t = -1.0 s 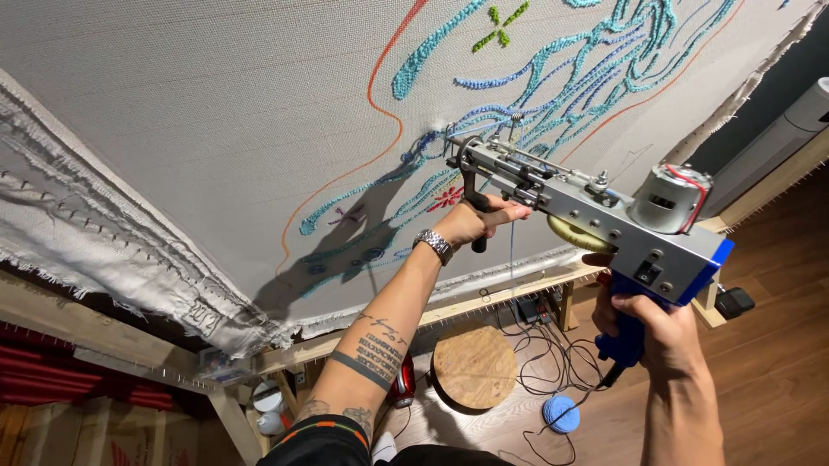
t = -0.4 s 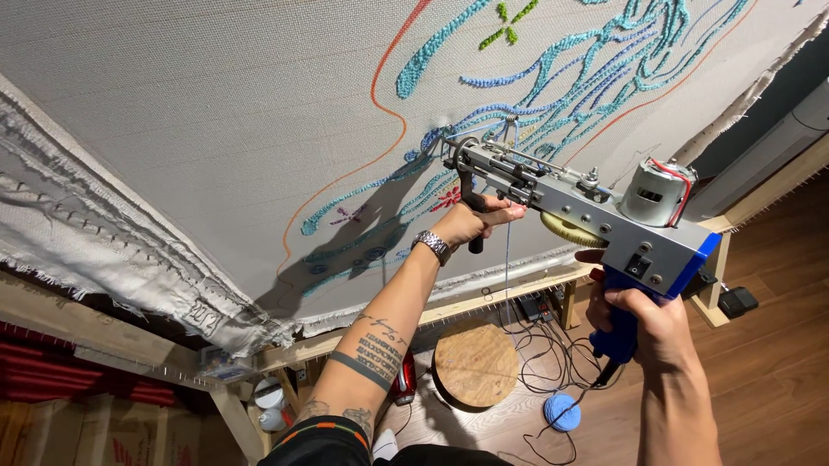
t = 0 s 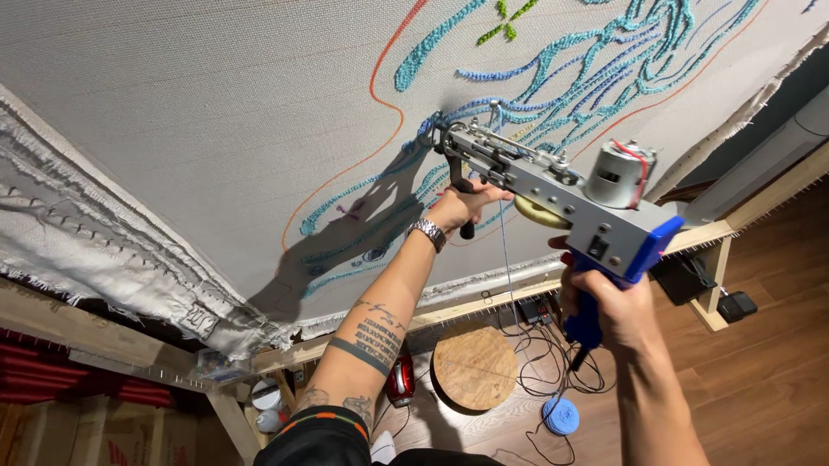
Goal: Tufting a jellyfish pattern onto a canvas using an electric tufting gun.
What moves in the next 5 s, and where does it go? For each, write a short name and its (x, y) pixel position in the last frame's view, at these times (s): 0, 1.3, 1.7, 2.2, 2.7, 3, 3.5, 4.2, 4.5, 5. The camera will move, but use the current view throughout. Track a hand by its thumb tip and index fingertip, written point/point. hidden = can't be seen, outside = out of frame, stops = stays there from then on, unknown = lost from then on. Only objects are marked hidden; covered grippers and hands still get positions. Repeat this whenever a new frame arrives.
silver and blue electric tufting gun: (574, 210) (598, 222) (641, 232) (662, 242) (626, 241) (612, 235) (560, 213) (534, 201) (549, 210) (626, 222)
left hand: (507, 192)/(504, 192) (511, 201)/(476, 200) (531, 202)/(511, 222) (537, 204)/(547, 207) (524, 218)/(528, 226) (519, 214)/(520, 226) (501, 189)/(492, 202) (477, 177)/(471, 185) (481, 184)/(474, 188) (518, 200)/(516, 212)
right hand: (564, 275)/(566, 267) (599, 292)/(580, 248) (643, 309)/(626, 288) (661, 318)/(638, 286) (629, 313)/(617, 287) (619, 308)/(603, 284) (553, 274)/(553, 268) (533, 253)/(529, 255) (543, 260)/(539, 253) (631, 293)/(616, 273)

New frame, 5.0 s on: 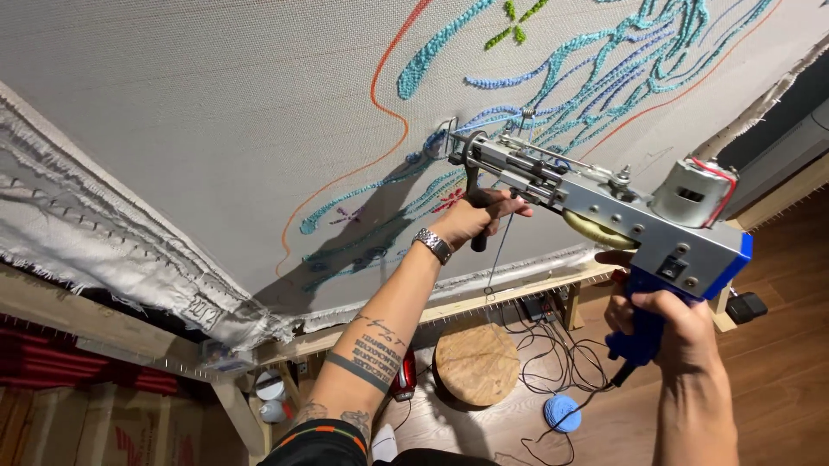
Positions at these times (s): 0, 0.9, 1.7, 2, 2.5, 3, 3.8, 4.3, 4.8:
silver and blue electric tufting gun: (633, 224) (621, 227) (540, 200) (543, 202) (554, 204) (612, 213) (687, 246) (689, 255) (682, 258)
left hand: (521, 200)/(520, 212) (519, 208)/(525, 213) (485, 177)/(480, 185) (479, 174)/(473, 177) (483, 171)/(479, 174) (520, 189)/(497, 192) (456, 148)/(469, 150) (495, 216)/(487, 217) (440, 153)/(442, 117)
right hand: (637, 297)/(622, 275) (626, 299)/(611, 278) (545, 266)/(538, 259) (544, 264)/(540, 255) (551, 262)/(549, 257) (620, 285)/(605, 254) (692, 324)/(676, 290) (698, 333)/(690, 299) (693, 337)/(678, 304)

